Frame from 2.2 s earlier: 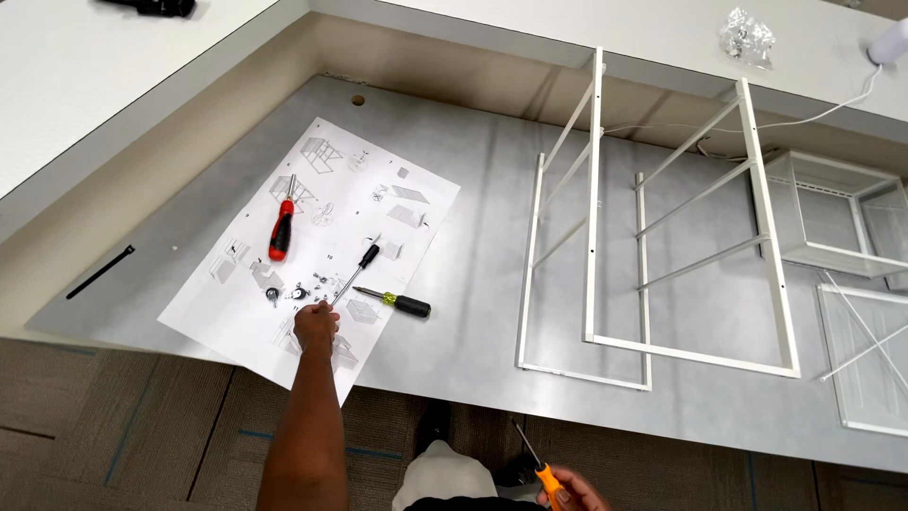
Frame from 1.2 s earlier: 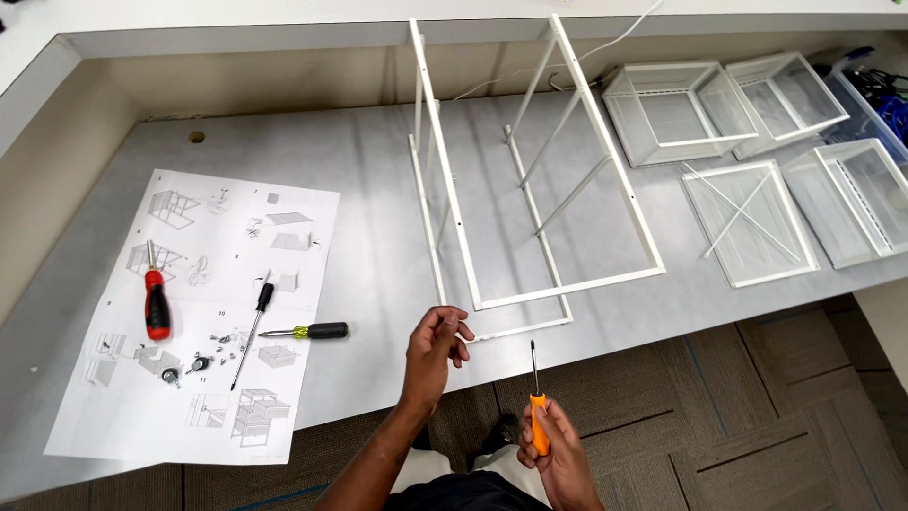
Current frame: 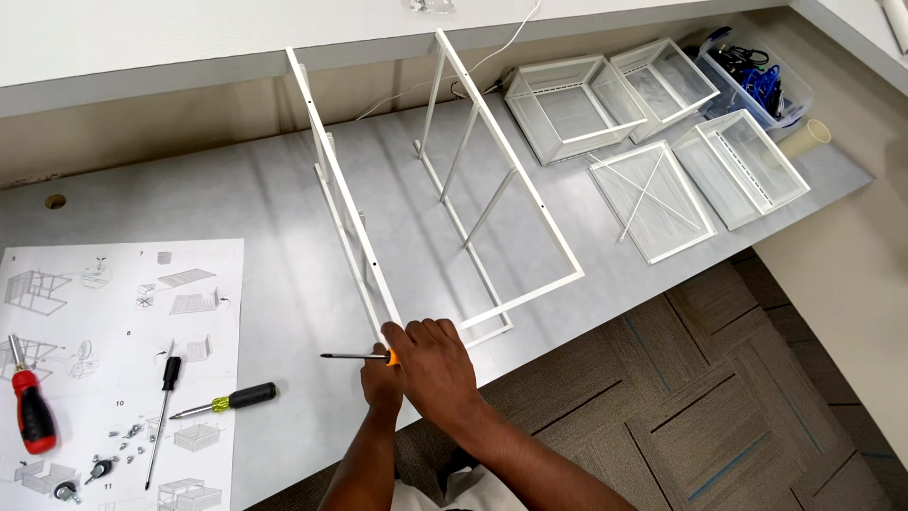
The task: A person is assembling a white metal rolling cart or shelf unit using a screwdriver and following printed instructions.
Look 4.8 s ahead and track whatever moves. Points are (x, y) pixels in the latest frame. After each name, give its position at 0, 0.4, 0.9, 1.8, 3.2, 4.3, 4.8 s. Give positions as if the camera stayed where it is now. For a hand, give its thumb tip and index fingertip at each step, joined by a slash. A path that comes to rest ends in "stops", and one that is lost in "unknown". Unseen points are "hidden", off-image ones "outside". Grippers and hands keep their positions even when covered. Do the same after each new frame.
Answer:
orange-handled screwdriver: (380, 356) (406, 355) (618, 358) (605, 340) hidden (592, 367) (590, 359)
white metal cart frame: (418, 213) (440, 220) (457, 223) (457, 256) (428, 227) (456, 223) (456, 223)
left hand: (395, 359)/(393, 364) (395, 350)/(400, 357) (383, 379)/(385, 399) (726, 318)/(642, 295) (579, 300)/(572, 284) (600, 322)/(600, 339) (587, 310)/(591, 308)
right hand: (414, 352)/(391, 335) (433, 345)/(410, 326) (583, 329)/(563, 302) (604, 348)/(598, 341) (506, 325)/(507, 334) (595, 371)/(574, 375) (591, 358)/(577, 365)

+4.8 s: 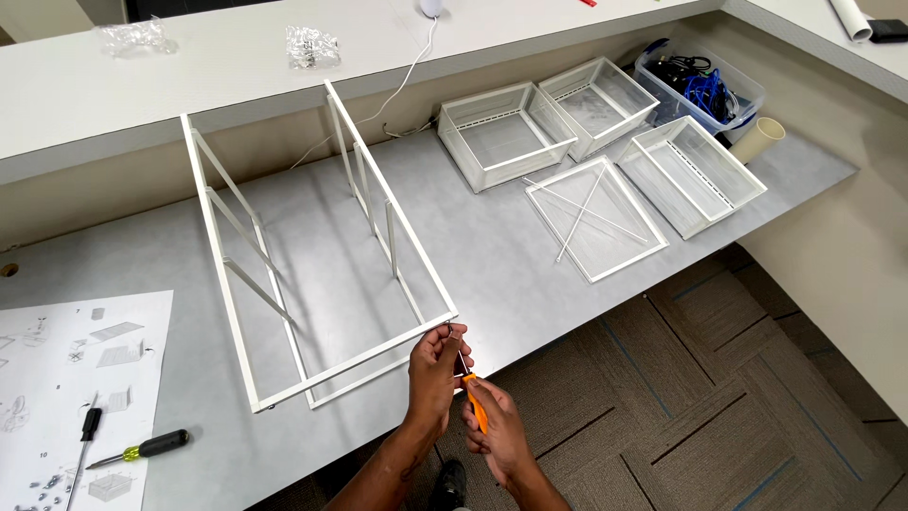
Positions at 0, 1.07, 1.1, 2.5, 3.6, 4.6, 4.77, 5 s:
right hand: (468, 382)/(458, 390) (464, 377)/(455, 399) (463, 376)/(450, 401) (458, 386)/(462, 370) (470, 379)/(454, 395) (499, 379)/(466, 386) (483, 381)/(469, 373) (466, 387)/(476, 366)

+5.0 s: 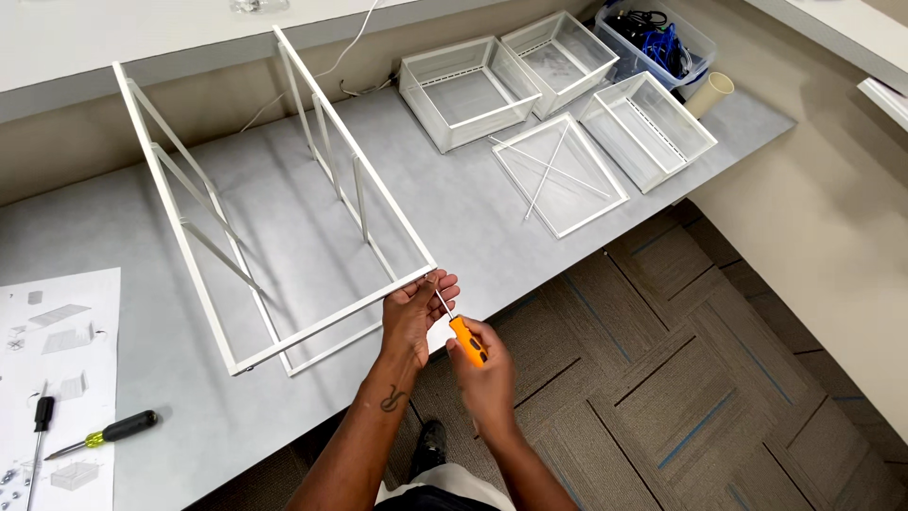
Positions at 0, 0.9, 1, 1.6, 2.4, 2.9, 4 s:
orange-handled screwdriver: (458, 325) (452, 332) (454, 328) (462, 324) (459, 326) (443, 337) (451, 337)
right hand: (449, 341)/(457, 320) (459, 340)/(441, 339) (449, 345)/(461, 323) (461, 345)/(469, 323) (463, 338)/(462, 327) (473, 352)/(435, 374) (454, 353)/(450, 351)

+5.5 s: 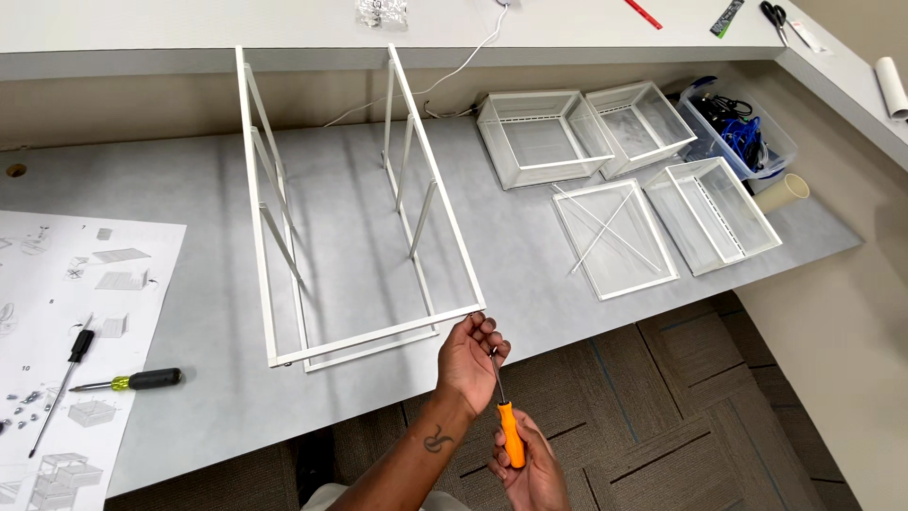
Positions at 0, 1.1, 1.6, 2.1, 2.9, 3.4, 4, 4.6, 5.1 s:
orange-handled screwdriver: (505, 410) (457, 413) (433, 427) (407, 442) (348, 433) (340, 432) (343, 430) (344, 419) (339, 427)
small metal screw: (288, 365) hidden hidden hidden (295, 365) (296, 362) (306, 361) (325, 356) (329, 356)
left hand: (477, 319)/(478, 323) (189, 450)/(194, 447) (33, 447)/(29, 448) (192, 402)/(196, 391) (272, 349)/(321, 347) (277, 347)/(322, 348) (289, 346)/(320, 352) (347, 418)/(330, 420) (332, 425)/(334, 416)
right hand: (518, 423)/(505, 414) (470, 416)/(459, 414) unknown

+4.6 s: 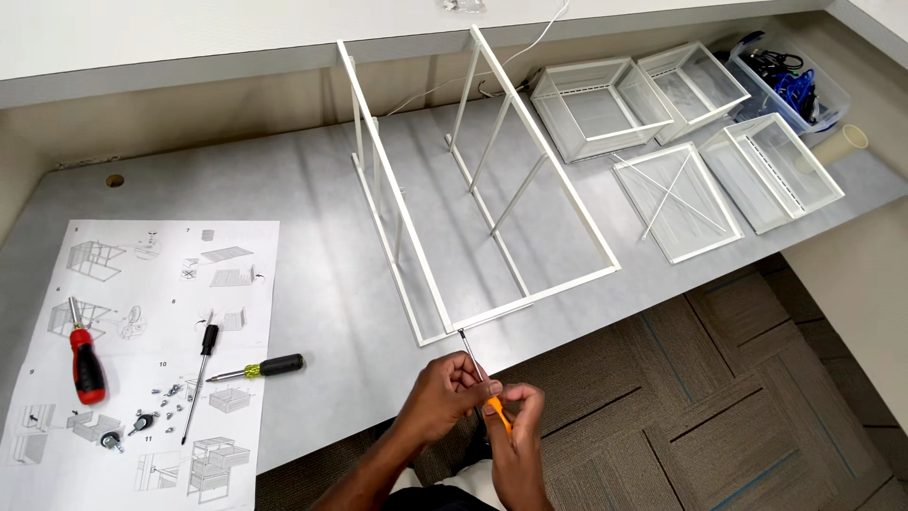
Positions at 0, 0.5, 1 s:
right hand: (494, 405)/(503, 401) (491, 410)/(486, 418) (488, 413)/(484, 421)

